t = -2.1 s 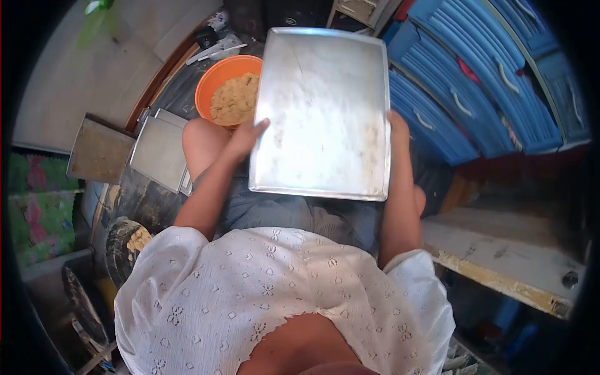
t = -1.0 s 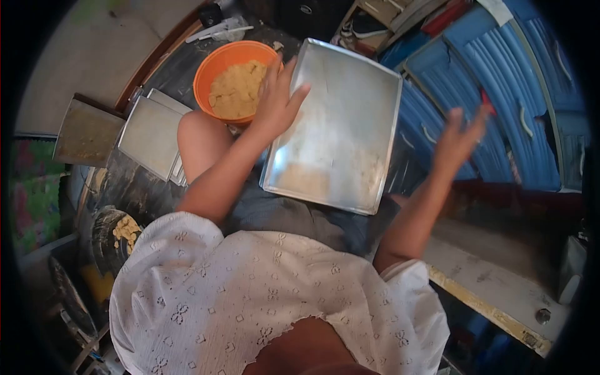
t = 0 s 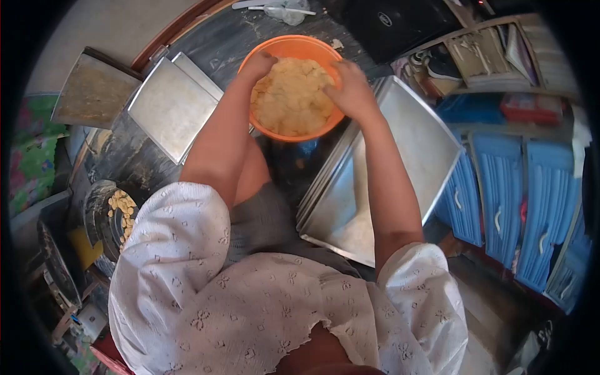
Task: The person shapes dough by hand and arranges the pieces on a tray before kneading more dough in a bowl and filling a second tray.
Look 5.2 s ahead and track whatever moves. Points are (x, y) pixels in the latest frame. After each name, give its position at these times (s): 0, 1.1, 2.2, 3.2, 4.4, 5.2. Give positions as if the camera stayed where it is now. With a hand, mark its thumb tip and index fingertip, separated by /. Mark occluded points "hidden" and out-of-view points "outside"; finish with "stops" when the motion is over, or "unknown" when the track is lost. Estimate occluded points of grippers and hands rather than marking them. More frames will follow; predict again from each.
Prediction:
heap of yellow dough pieces: hidden (298, 77) (293, 91) (292, 95) (307, 82) (386, 191)
left hand: (278, 55)/(273, 55) (286, 89)/(288, 76) (286, 86)/(284, 78) (288, 101)/(285, 97) (299, 81)/(314, 67) (349, 172)/(359, 145)
right hand: (323, 89)/(333, 62) (299, 87)/(305, 83) (304, 92)/(316, 79) (282, 109)/(294, 92) (303, 89)/(312, 66) (392, 205)/(412, 181)

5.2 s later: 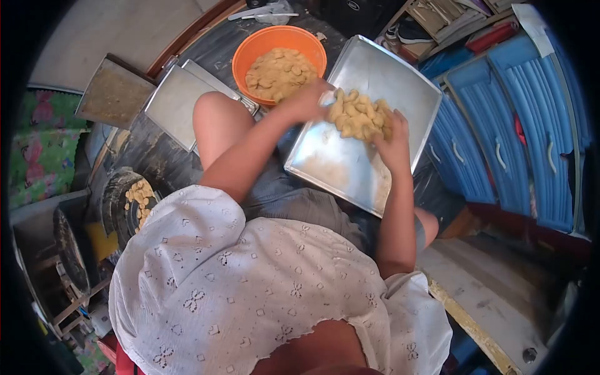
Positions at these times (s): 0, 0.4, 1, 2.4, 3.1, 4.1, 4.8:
heap of yellow dough pieces: (359, 116) (369, 127) stops
yellow dough piece: hidden hidden hidden (369, 69) (372, 54) stops
yellow dough piece: hidden hidden hidden (396, 82) (387, 61) stops
yellow dough piece: hidden hidden hidden hidden hidden (400, 125) (424, 88)
left hand: (326, 111)/(332, 89) (295, 91)/(279, 80) (279, 100)/(275, 94) (373, 66)/(375, 64) (374, 58)/(379, 44) (408, 81)/(413, 77) (407, 87)/(415, 85)
right hand: (373, 136)/(385, 110) (353, 150)/(385, 128) (357, 148)/(383, 130) (395, 87)/(398, 79) (402, 65)/(407, 60) (399, 127)/(400, 121) (422, 92)/(427, 83)

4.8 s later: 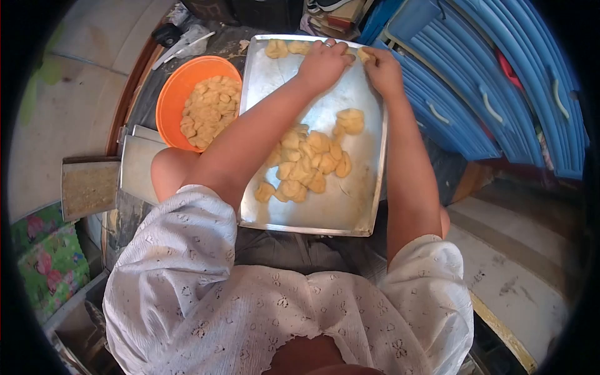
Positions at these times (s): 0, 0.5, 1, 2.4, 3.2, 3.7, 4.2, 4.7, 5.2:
left hand: (340, 67)/(349, 60) (303, 59)/(302, 42) (315, 54)/(321, 36) (292, 80)/(297, 67) (311, 60)/(315, 49) (281, 73)/(286, 61) (276, 67)/(275, 56) (269, 74)/(265, 57) (291, 75)/(288, 59)
right hand: (363, 63)/(365, 49) (358, 62)/(359, 48) (357, 65)/(353, 47) (332, 63)/(335, 55) (339, 64)/(341, 54) (347, 72)/(351, 64) (312, 86)/(310, 70) (343, 82)/(348, 65) (333, 143)/(326, 125)

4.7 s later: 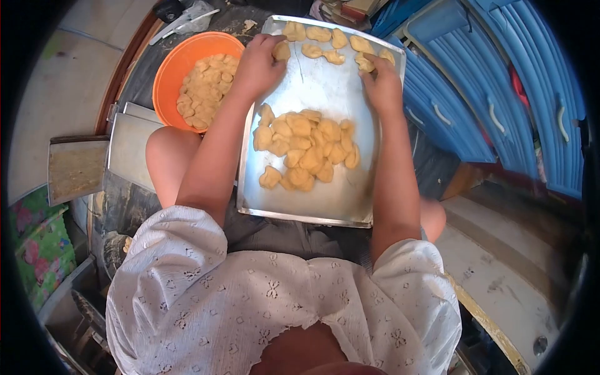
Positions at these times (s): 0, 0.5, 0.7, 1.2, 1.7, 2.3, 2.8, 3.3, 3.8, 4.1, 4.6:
left hand: (286, 56)/(284, 38) (308, 60)/(306, 43) (315, 59)/(314, 46) (362, 67)/(367, 59) (371, 102)/(375, 87) (368, 297)/(373, 298) (267, 110)/(271, 96) (285, 69)/(282, 56) (309, 75)/(306, 64) (321, 68)/(315, 58) (335, 74)/(337, 63)
right hand: (359, 74)/(366, 58) (345, 133)/(340, 115) (363, 119)/(358, 107) (388, 78)/(391, 72) (371, 72)/(379, 68) (335, 75)/(345, 53) (318, 74)/(321, 63) (303, 134)/(302, 119) (316, 110)/(316, 91) (351, 83)/(356, 75) (349, 106)/(351, 94)

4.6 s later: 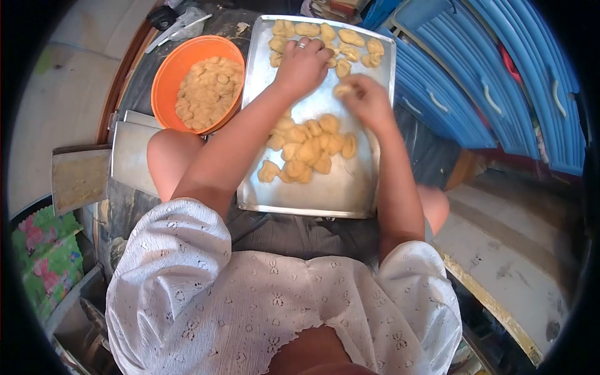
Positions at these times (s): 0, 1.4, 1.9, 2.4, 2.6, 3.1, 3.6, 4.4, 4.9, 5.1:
left hand: (326, 67)/(327, 56) (278, 73)/(282, 61) (286, 62)/(278, 52) (269, 94)/(270, 77) (275, 84)/(278, 68) (288, 78)/(278, 74) (305, 78)/(304, 71) (325, 85)/(331, 73) (350, 90)/(352, 75) (333, 107)/(331, 89)
right hand: (341, 96)/(343, 84) (307, 45)/(303, 41) (311, 82)/(312, 64) (296, 85)/(293, 74) (298, 76)/(295, 65) (321, 121)/(320, 111) (325, 115)/(324, 103) (345, 89)/(347, 79) (369, 122)/(374, 111) (366, 90)/(374, 86)

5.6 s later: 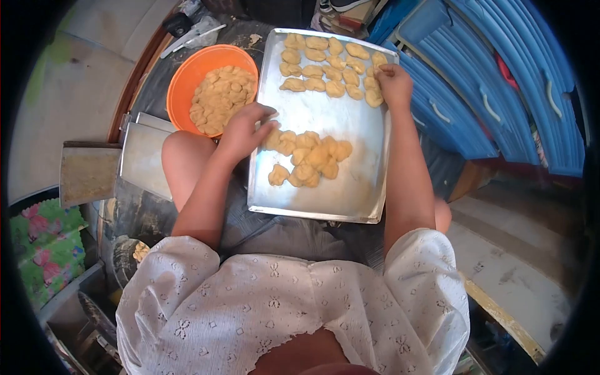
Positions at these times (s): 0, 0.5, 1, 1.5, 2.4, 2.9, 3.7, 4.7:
left hand: (274, 124)/(272, 115) (275, 130)/(274, 120) (273, 149)/(276, 135) (286, 112)/(285, 93) (312, 102)/(316, 93) (336, 113)/(341, 100) (330, 132)/(331, 114) (278, 119)/(278, 111)
right hand: (374, 70)/(381, 69) (378, 59)/(381, 52) (315, 144)/(307, 133) (310, 115)/(315, 97) (321, 164)/(322, 149) (356, 113)/(359, 101) (380, 127)/(386, 116) (292, 139)/(292, 126)

